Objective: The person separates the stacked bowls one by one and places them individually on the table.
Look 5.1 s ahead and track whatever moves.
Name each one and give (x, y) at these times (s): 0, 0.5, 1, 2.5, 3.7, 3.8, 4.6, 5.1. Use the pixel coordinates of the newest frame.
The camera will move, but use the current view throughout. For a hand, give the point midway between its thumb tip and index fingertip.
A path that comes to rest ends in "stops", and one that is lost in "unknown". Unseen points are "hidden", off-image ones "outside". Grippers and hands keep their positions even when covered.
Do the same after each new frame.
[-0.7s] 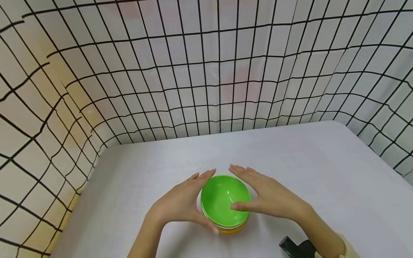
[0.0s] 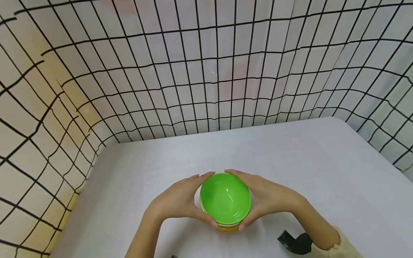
green plastic bowl: (225, 199) (225, 199) (225, 199) hidden (228, 196) (229, 195) (249, 172) (254, 165)

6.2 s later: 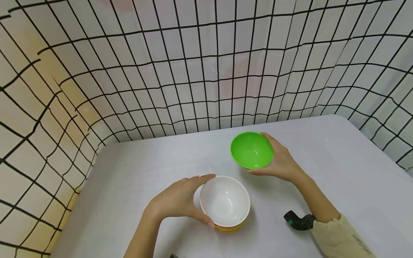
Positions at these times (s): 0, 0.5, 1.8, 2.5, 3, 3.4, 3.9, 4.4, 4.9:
right hand: (257, 152) (255, 152) (253, 158) (257, 157) (257, 153) (256, 166) (251, 169) (245, 175) (240, 179)

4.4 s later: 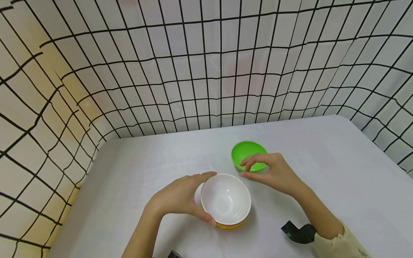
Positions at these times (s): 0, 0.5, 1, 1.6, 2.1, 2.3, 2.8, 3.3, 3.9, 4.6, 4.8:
right hand: (247, 174) (242, 178) (236, 182) (234, 193) (233, 196) stops

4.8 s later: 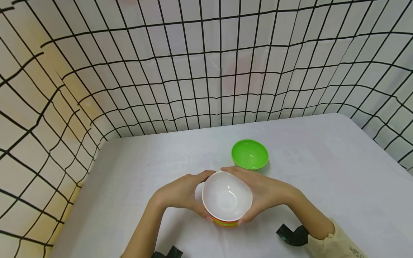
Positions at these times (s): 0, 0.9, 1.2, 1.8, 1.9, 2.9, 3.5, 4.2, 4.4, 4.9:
white plastic bowl: (227, 196) (242, 181) (246, 177) (255, 166) (256, 165) (271, 150) (284, 141) (286, 143) (286, 144) hidden
right hand: (232, 195) (247, 180) (251, 176) (259, 166) (260, 165) (275, 151) (289, 140) (292, 142) (292, 144) unknown

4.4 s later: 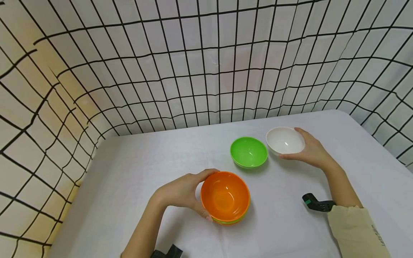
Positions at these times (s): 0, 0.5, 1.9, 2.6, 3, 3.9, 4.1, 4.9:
white plastic bowl: (285, 142) hidden (291, 148) stops

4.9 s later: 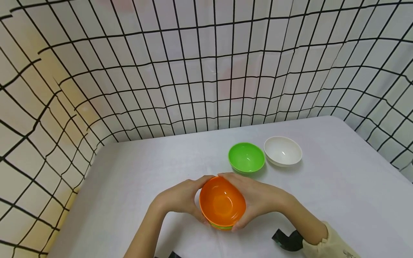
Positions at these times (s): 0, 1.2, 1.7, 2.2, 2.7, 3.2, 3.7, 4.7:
orange plastic bowl: (223, 201) (247, 173) (263, 158) (280, 148) (293, 143) (308, 138) (315, 138) (318, 142)
right hand: (226, 202) (249, 173) (265, 159) (283, 148) (296, 141) (313, 136) (320, 136) (324, 141)

